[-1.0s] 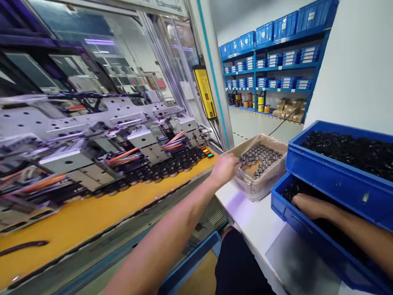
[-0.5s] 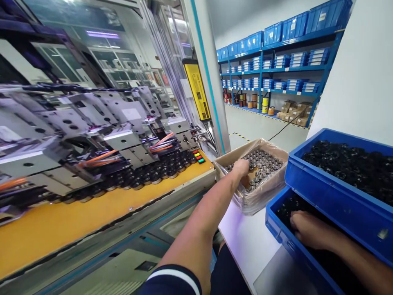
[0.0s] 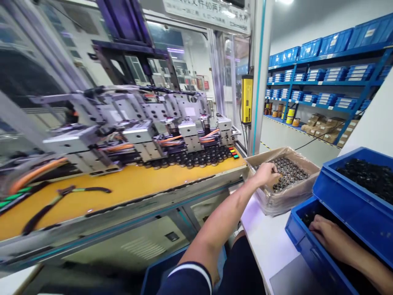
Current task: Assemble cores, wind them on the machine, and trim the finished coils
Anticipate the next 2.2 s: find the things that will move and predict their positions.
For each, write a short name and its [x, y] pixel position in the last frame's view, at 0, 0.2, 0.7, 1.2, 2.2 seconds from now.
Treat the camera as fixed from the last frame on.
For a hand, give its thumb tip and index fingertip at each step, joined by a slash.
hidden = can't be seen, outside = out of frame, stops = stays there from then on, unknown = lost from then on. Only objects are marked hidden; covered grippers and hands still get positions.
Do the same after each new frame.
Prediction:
silver metal stator core: hidden [258, 198] [270, 250] [267, 258] [266, 262]
black plastic end cap: hidden [316, 217] [276, 253] [275, 263] [272, 267]
left hand: [279, 167]/[276, 165] [262, 202]/[260, 191] [274, 266]/[274, 242] [277, 276]/[272, 246] [275, 285]/[270, 252]
right hand: [313, 228]/[315, 240] [315, 218]/[311, 219] [279, 270]/[276, 269] [279, 267]/[275, 259] [275, 274]/[273, 267]

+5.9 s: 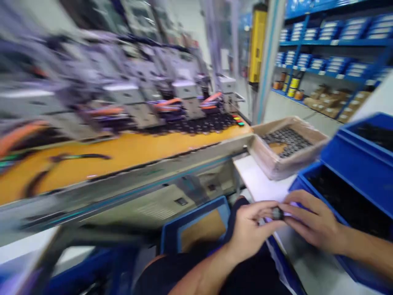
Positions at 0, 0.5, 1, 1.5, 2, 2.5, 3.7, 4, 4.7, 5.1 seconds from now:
silver metal stator core: [276, 213] [279, 218] [284, 217] [285, 218] [285, 215] [282, 216] hidden hidden hidden hidden
silver metal stator core: hidden hidden hidden hidden hidden hidden hidden hidden [276, 159] [249, 195]
left hand: [288, 230]/[281, 208] [288, 234]/[283, 209] [291, 228]/[284, 206] [289, 226]/[286, 211] [284, 224]/[283, 204] [281, 221]/[282, 212] [267, 138]/[265, 136] [290, 155]/[287, 151] [283, 161]/[275, 158] [257, 208]/[253, 191]

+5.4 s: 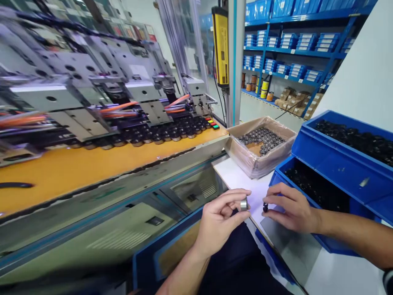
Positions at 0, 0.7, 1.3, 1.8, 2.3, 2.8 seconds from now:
silver metal stator core: [244, 204] [259, 204] [261, 206] stops
left hand: [249, 216]/[246, 199] [266, 214]/[260, 196] [269, 219]/[263, 199] stops

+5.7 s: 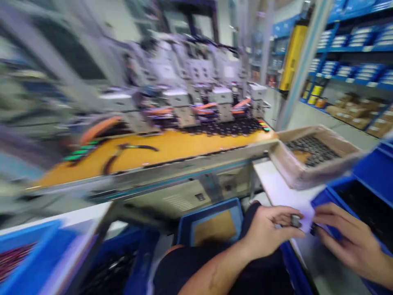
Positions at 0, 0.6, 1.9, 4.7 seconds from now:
silver metal stator core: [296, 220] [304, 220] [316, 226] hidden
black plastic end cap: [314, 229] [314, 222] [318, 221] hidden
left hand: [312, 243]/[303, 221] [312, 234]/[308, 212] [322, 237]/[319, 215] [313, 163]/[309, 159]
right hand: [320, 231]/[312, 227] [317, 230]/[313, 218] [323, 232]/[322, 225] [342, 214]/[343, 219]

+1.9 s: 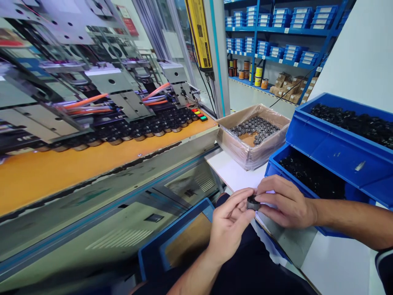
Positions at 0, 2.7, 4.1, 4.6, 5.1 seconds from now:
left hand: [258, 212]/[254, 193] [260, 141]/[257, 138] [257, 214]/[253, 198] [264, 214]/[258, 192] [261, 214]/[254, 193]
right hand: [260, 207]/[255, 203] [287, 177]/[288, 180] [266, 198]/[259, 198] [264, 199]/[256, 198] [261, 208]/[252, 199]

